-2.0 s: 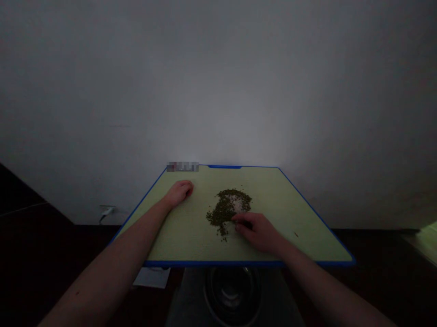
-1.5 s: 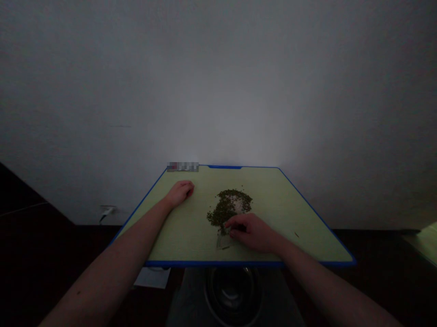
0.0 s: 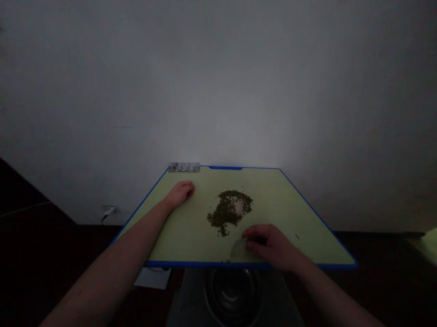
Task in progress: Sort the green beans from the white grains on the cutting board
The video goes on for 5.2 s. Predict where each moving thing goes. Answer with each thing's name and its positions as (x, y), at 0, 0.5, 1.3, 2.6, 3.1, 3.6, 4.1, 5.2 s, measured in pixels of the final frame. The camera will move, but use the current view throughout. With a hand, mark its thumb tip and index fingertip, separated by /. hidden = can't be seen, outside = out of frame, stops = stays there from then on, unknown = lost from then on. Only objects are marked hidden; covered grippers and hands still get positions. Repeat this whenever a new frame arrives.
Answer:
clear plastic protractor: (244, 251) (229, 250) (241, 253) (257, 181) (246, 183) (255, 195) (259, 204) (259, 204)
right hand: (249, 245)/(242, 239) (235, 244)/(225, 239) (248, 247)/(239, 242) (260, 180)/(257, 175) (249, 181)/(245, 177) (257, 193)/(252, 189) (261, 205)/(259, 200) (261, 203)/(260, 198)

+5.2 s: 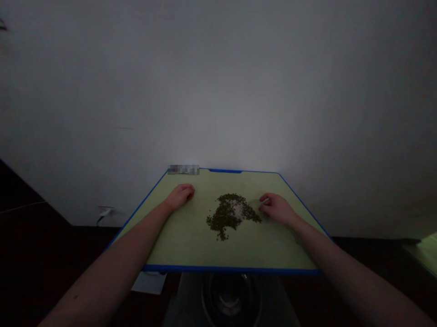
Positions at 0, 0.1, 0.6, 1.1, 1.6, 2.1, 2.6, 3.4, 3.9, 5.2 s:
clear plastic protractor: (259, 208) (259, 212) (254, 217) (270, 203) (258, 211) (277, 224) (270, 249) (247, 232) (237, 230) (242, 232)
right hand: (261, 208)/(260, 203) (262, 209)/(260, 205) (256, 218)/(255, 211) (272, 204)/(269, 196) (262, 212)/(256, 204) (280, 225)/(275, 213) (279, 252)/(267, 241) (254, 232)/(246, 225) (247, 229)/(238, 225) (248, 234)/(242, 228)

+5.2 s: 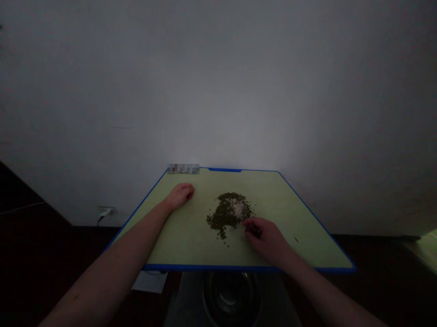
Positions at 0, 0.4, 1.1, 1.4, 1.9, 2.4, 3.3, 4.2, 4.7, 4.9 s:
clear plastic protractor: (242, 232) (240, 234) (236, 235) (232, 236) (236, 247) (240, 254) (223, 239) (234, 247) (239, 254) (241, 254)
right hand: (248, 233)/(242, 227) (247, 235)/(240, 228) (244, 234)/(236, 229) (240, 234)/(232, 228) (244, 242)/(235, 237) (247, 247)/(239, 243) (231, 235)/(222, 230) (241, 242)/(232, 237) (246, 249)/(237, 244) (247, 249)/(239, 244)

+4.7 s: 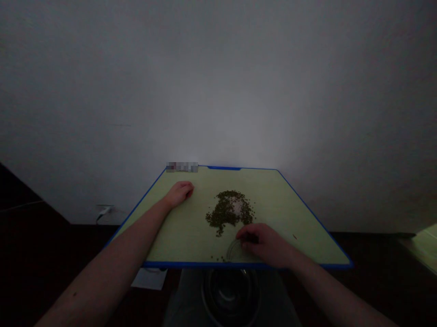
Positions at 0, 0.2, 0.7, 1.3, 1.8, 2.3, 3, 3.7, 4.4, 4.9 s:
clear plastic protractor: (239, 252) (241, 251) (236, 248) (239, 252) (217, 245) (223, 252) (258, 237) (259, 227) (250, 240) (266, 245)
right hand: (246, 246)/(237, 241) (247, 247)/(239, 242) (243, 243)/(235, 238) (245, 248)/(237, 243) (225, 240)/(215, 234) (228, 246)/(218, 242) (263, 234)/(257, 229) (265, 222)/(258, 216) (256, 237)/(249, 231) (273, 243)/(267, 238)

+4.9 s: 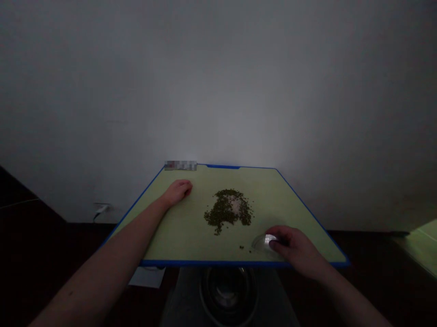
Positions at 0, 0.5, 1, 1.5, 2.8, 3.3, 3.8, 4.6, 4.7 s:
clear plastic protractor: (265, 243) (255, 251) (254, 243) (253, 250) (245, 249) (246, 240) (238, 220) (236, 220) (233, 221)
right hand: (271, 241)/(266, 236) (262, 247)/(255, 241) (261, 240)/(254, 235) (259, 246)/(253, 240) (252, 246)/(244, 240) (253, 239)/(246, 233) (244, 221)/(238, 215) (242, 220)/(237, 214) (240, 221)/(234, 215)

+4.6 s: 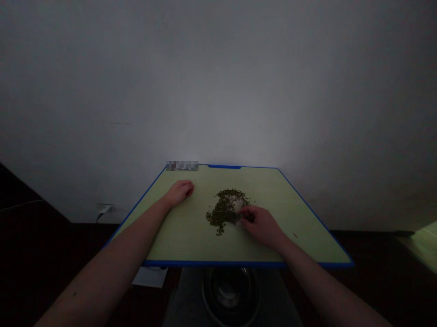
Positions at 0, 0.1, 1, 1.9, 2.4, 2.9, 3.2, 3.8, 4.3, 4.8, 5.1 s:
clear plastic protractor: (238, 220) (235, 221) (235, 245) (241, 248) (234, 225) (235, 245) (238, 249) (232, 244) (226, 247) (228, 248) (230, 249)
right hand: (244, 220)/(239, 214) (242, 221)/(235, 215) (244, 240)/(235, 234) (248, 244)/(241, 238) (241, 225)/(234, 219) (242, 240)/(234, 235) (245, 244)/(237, 239) (240, 239)/(232, 235) (234, 243)/(226, 238) (235, 243)/(227, 239) (238, 245)/(230, 239)

